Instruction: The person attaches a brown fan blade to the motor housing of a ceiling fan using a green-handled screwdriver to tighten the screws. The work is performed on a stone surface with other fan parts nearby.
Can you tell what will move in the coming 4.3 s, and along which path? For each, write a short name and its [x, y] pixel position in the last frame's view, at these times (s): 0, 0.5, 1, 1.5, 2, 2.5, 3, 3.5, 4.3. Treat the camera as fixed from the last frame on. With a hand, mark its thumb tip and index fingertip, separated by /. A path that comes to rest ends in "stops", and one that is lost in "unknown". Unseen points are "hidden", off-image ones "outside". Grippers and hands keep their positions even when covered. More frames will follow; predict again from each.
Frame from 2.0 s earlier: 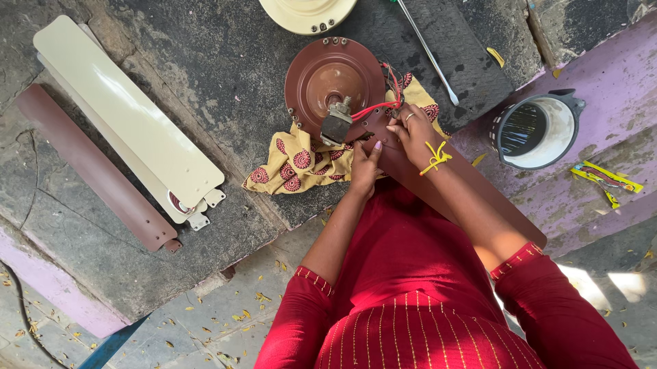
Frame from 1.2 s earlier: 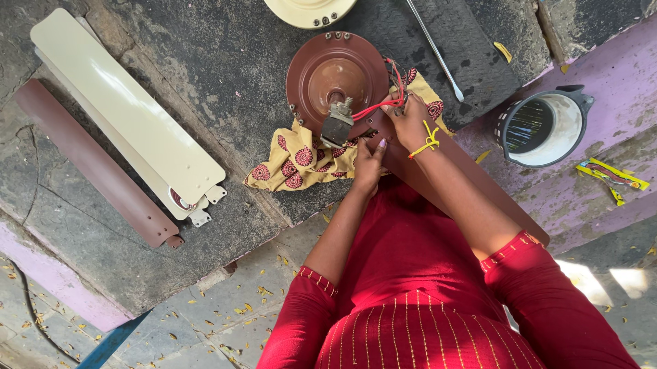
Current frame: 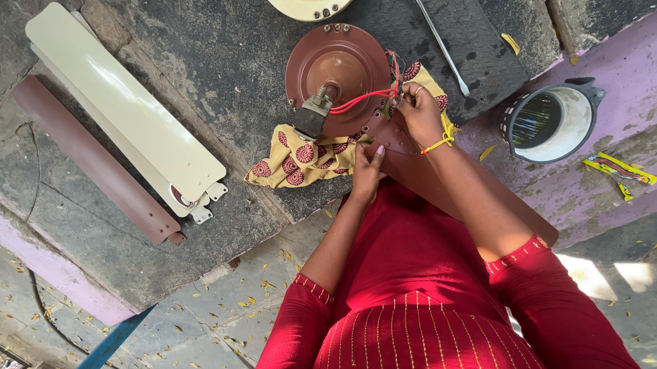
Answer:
brown fan blade: [450, 187] [447, 187] [445, 188] [443, 189] [440, 189] stops
right hand: [393, 100]/[397, 96] [388, 111]/[390, 107] [416, 109]/[413, 93] [388, 109]/[395, 105] [384, 107]/[386, 104] [378, 113]/[380, 100] [386, 113]/[378, 108] [381, 113]/[382, 108] [412, 98]/[406, 98]

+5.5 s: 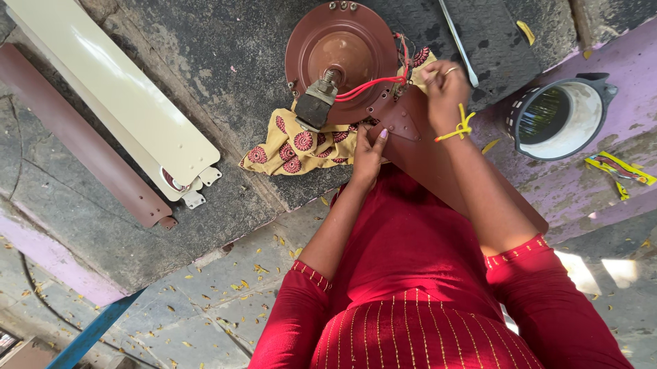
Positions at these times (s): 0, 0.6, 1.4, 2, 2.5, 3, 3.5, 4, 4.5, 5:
brown fan blade: [447, 172] [442, 176] [445, 175] [445, 171] [463, 166] [453, 164] [461, 155] [465, 157] [447, 161] [459, 163]
left hand: [385, 131]/[379, 127] [376, 150]/[372, 144] [369, 159]/[366, 148] [374, 153]/[372, 147] [395, 136]/[390, 134] [387, 126]/[382, 123] stops
right hand: [423, 73]/[428, 72] [431, 88]/[443, 74] [429, 101]/[434, 93] [422, 84]/[422, 79] [474, 63]/[478, 63] [417, 90]/[421, 91] [395, 87]/[394, 84] [390, 85]/[396, 84] [434, 84]/[432, 75] [415, 83]/[405, 87]

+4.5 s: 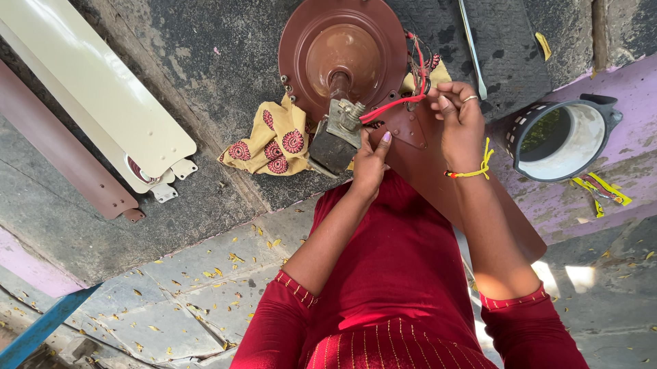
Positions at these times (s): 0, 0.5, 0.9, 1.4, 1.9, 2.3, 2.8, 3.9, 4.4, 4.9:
brown fan blade: [447, 179] [458, 183] [461, 181] [461, 176] [430, 184] [440, 212] [427, 201] [453, 168] [462, 166] [465, 168]
left hand: [388, 135]/[383, 130] [386, 136]/[381, 129] [385, 135]/[382, 129] [388, 135]/[387, 137] [379, 142]/[380, 138] [394, 142]/[412, 164] [375, 140]/[388, 137] [386, 119]/[389, 132] [358, 136]/[367, 127] [353, 131]/[364, 126]
right hand: [442, 98]/[441, 88] [422, 97]/[411, 100] [409, 95]/[409, 93] [395, 101]/[401, 89] [429, 120]/[432, 117] [388, 232]/[396, 228] [432, 199]/[436, 199] [440, 88]/[441, 84] [397, 99]/[402, 94] [393, 99]/[400, 93]

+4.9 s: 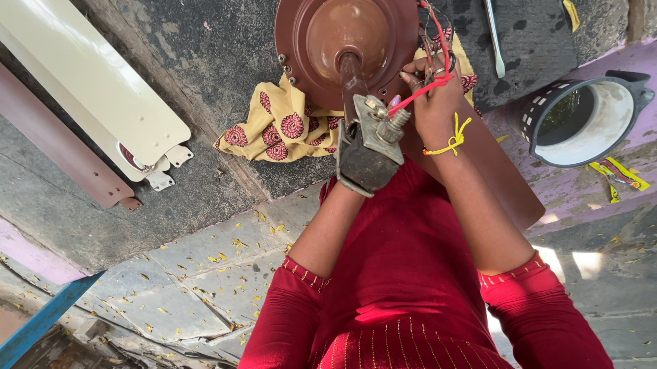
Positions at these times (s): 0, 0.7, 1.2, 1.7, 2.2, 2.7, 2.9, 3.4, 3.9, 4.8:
green-handled screwdriver: [494, 31] [494, 31] [494, 31] [494, 31] [494, 31] [494, 31] [494, 31] [494, 31] [494, 31] outside
left hand: [360, 112]/[372, 107] [375, 110]/[390, 97] [374, 109]/[385, 104] [383, 116]/[375, 91] [370, 102]/[393, 104] [387, 111]/[400, 106] [392, 112]/[402, 107] [391, 109]/[400, 98] [380, 99]/[392, 98] [402, 101]/[406, 105]
right hand: [406, 77]/[414, 70] [417, 85]/[422, 73] [413, 85]/[405, 75] [409, 75]/[408, 68] [402, 80]/[404, 70] [390, 85]/[397, 69] [396, 94]/[400, 78] [396, 92]/[402, 75] [392, 90]/[410, 79] [496, 61]/[491, 75]

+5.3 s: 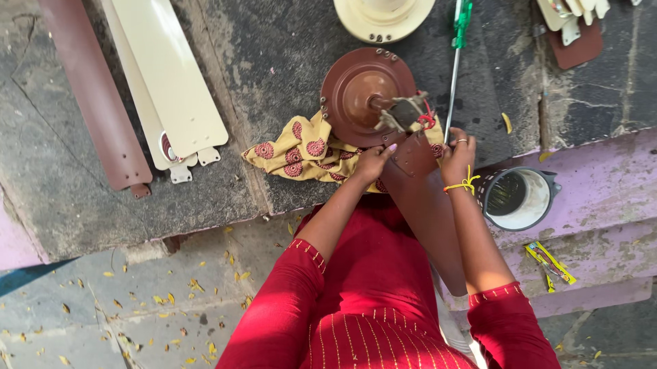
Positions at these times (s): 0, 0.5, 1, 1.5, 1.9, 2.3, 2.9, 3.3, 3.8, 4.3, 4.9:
brown fan blade: [429, 205] [444, 194] [431, 179] [428, 171] [434, 187] [433, 203] [446, 201] [442, 197] [447, 201] stops
green-handled screwdriver: [457, 59] [432, 60] stops
small metal screw: [237, 177] [237, 177] [237, 177] [239, 172] [309, 159] [385, 145] [385, 137] [386, 136] [386, 135] [387, 134] hidden
left hand: [395, 143]/[392, 153] [389, 142]/[394, 147] [407, 133]/[403, 145] [405, 134]/[403, 148] [404, 144]/[402, 156] [403, 151]/[399, 154] [394, 153]/[392, 156] [396, 148]/[394, 149] [395, 151]/[393, 155] stops
right hand: [443, 145]/[452, 130] [373, 156]/[374, 146] [279, 184]/[261, 181] [253, 192]/[248, 182] [287, 164]/[288, 162] [388, 150]/[395, 145] [388, 137]/[396, 138] [408, 150]/[415, 142] [398, 149]/[402, 142] [394, 140]/[393, 136] [392, 138]/[385, 135]

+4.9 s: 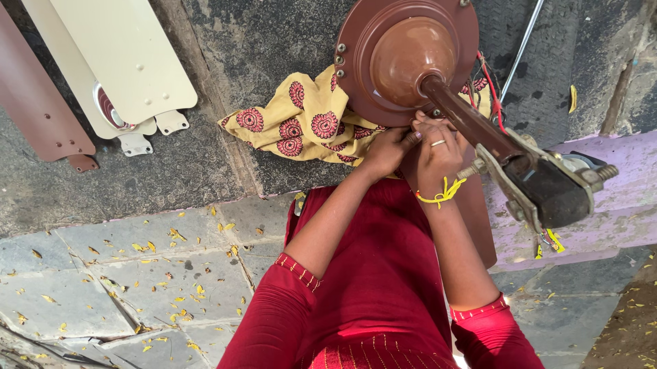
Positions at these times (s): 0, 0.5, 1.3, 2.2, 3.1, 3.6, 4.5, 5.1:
brown fan blade: [470, 205] [469, 205] [468, 206] [468, 205] [463, 209] [444, 195] [447, 200] [453, 182]
red fan wire: [495, 97] [495, 97] [495, 97] [495, 97] [495, 97] [495, 97] [510, 70] [457, 56]
left hand: [418, 134]/[416, 128] [417, 134]/[415, 128] [419, 134]/[416, 127] [407, 134]/[405, 131] [403, 135]/[401, 134] [406, 132]/[399, 134] [405, 131]/[410, 127] [403, 138]/[406, 122]
right hand: [424, 129]/[415, 124] [418, 124]/[419, 125] [417, 127]/[429, 130] [409, 126]/[414, 117] [400, 118]/[414, 111] [425, 119]/[428, 110] [457, 43]/[448, 35] [510, 60]/[525, 49]

